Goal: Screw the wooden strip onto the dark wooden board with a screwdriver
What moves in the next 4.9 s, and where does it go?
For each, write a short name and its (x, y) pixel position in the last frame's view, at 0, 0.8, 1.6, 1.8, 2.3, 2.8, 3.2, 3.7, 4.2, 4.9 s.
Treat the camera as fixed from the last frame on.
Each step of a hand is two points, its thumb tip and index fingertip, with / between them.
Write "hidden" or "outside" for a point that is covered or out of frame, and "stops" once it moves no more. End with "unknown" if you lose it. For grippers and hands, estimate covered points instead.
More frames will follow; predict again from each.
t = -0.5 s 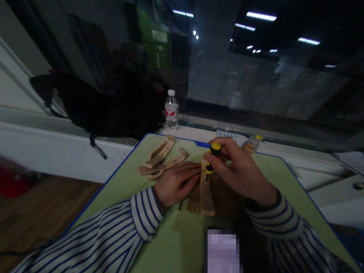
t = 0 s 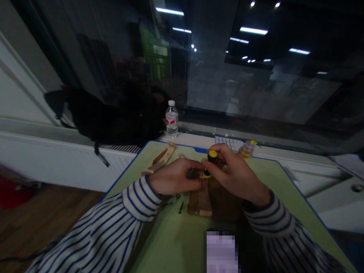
left hand: (205, 183)/(206, 177) (208, 178)/(209, 176) (209, 178)/(209, 173) (209, 177)/(210, 173) (210, 179)/(208, 173) (207, 179)/(209, 173) (210, 179)/(208, 173) (209, 179)/(211, 171) (209, 180)/(209, 173) (207, 178)/(210, 175)
right hand: (204, 165)/(207, 156) (204, 168)/(207, 154) (209, 167)/(205, 150) (209, 167)/(205, 150) (211, 166)/(205, 150) (209, 165)/(208, 153) (207, 165)/(209, 153) (211, 167)/(205, 151) stops

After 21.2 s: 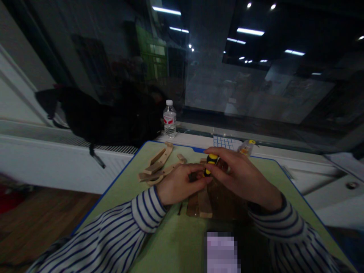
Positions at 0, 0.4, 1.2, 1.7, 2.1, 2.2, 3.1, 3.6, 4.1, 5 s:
left hand: (209, 180)/(210, 178) (209, 179)/(210, 178) (210, 180)/(208, 173) (205, 180)/(209, 175) (206, 180)/(210, 179) (206, 180)/(211, 177) (209, 179)/(210, 178) (197, 210)/(199, 178) (196, 215)/(195, 185) (208, 179)/(211, 179)

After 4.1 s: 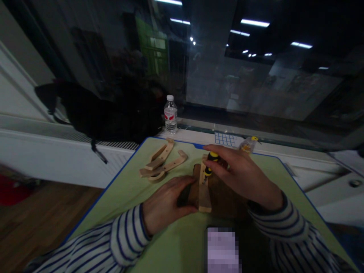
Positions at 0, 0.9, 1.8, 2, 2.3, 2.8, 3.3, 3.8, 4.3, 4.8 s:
left hand: (196, 211)/(196, 181) (210, 176)/(212, 175) (209, 181)/(206, 180) (211, 177)/(207, 177) (211, 174)/(212, 175) (212, 174)/(209, 176) (211, 174)/(210, 175) (208, 176)/(207, 178) stops
right hand: (207, 163)/(202, 149) (208, 166)/(203, 152) (208, 164)/(205, 149) (208, 163)/(206, 149) (208, 162)/(206, 144) (209, 159)/(206, 144) (213, 162)/(205, 146) (209, 161)/(207, 149) (215, 164)/(205, 148) (210, 161)/(206, 149)

